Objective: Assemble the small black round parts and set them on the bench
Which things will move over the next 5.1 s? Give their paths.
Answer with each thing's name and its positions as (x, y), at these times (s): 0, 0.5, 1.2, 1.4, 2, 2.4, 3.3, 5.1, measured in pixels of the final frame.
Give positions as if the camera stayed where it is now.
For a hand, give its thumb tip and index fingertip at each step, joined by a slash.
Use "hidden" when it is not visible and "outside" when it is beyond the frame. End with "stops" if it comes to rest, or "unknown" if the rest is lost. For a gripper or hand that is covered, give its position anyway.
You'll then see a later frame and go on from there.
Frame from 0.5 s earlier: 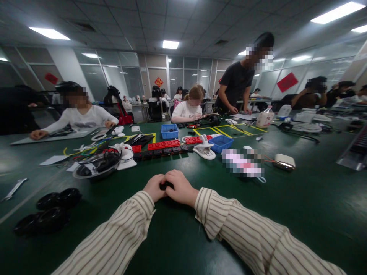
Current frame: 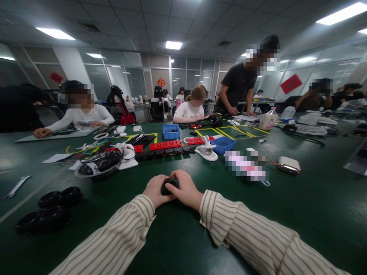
left hand: (174, 195)/(170, 181) (172, 197)/(173, 189) (172, 196)/(174, 187) (171, 197)/(172, 190) (173, 198)/(173, 187) (169, 197)/(169, 194) (168, 198)/(169, 195) (171, 197)/(175, 188)
right hand: (167, 185)/(171, 179) (170, 190)/(167, 190) (166, 188)/(168, 183) (168, 191)/(167, 191) (165, 188)/(170, 184) (170, 192)/(169, 193) (168, 196)/(167, 197) (170, 195)/(165, 194)

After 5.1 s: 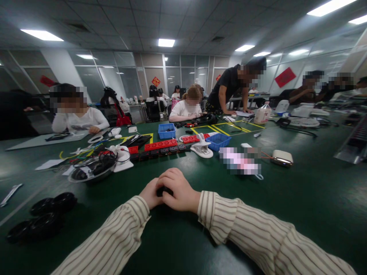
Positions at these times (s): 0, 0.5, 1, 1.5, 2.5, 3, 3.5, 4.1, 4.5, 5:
left hand: (167, 197)/(170, 187) (173, 199)/(170, 188) (173, 199)/(170, 185) (168, 197)/(168, 189) (166, 197)/(166, 194) (171, 198)/(169, 188) stops

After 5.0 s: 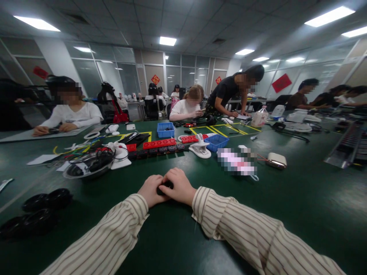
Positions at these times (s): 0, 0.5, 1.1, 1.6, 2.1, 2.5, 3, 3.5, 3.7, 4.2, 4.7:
right hand: (161, 188)/(165, 185) (159, 193)/(161, 185) (164, 192)/(165, 194) (159, 188)/(164, 181) (162, 194)/(163, 195) (158, 192)/(163, 184) (161, 192)/(162, 192) (161, 187)/(165, 184) (161, 185)/(166, 186) (162, 195)/(161, 196) (159, 189)/(165, 186)

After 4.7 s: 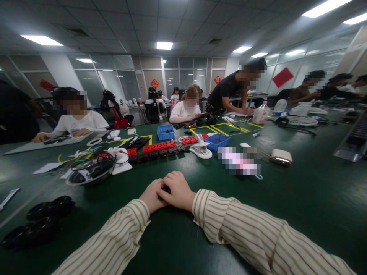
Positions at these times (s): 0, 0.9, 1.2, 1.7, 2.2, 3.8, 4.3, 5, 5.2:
right hand: (158, 192)/(165, 189) (159, 192)/(163, 188) (160, 193)/(163, 191) (161, 196)/(157, 191) (157, 194)/(164, 190) (162, 196)/(159, 196) (158, 191)/(164, 188) (206, 148)/(215, 144) (198, 150)/(205, 146)

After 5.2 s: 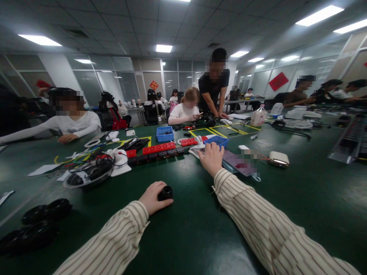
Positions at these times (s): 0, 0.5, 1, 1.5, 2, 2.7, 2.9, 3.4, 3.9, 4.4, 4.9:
right hand: (198, 152)/(205, 148) (159, 197)/(165, 189) (160, 193)/(164, 185) (164, 200)/(160, 201) (159, 197)/(165, 189) (164, 199)/(160, 196) (160, 197)/(163, 190) (163, 196)/(163, 196) (164, 187)/(167, 181) (164, 194)/(162, 194) (160, 202)/(166, 193)

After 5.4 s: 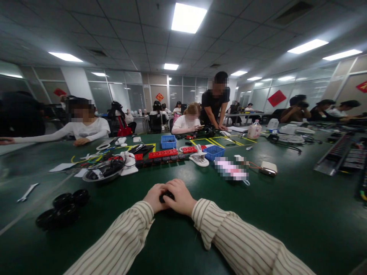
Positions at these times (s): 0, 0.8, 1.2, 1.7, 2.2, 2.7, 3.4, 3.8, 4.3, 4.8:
right hand: (165, 198)/(163, 192) (165, 196)/(167, 191) (165, 197)/(164, 187) (163, 193)/(169, 188) (166, 195)/(165, 190) (164, 194)/(169, 190) (165, 194)/(167, 187) (167, 195)/(165, 193) stops

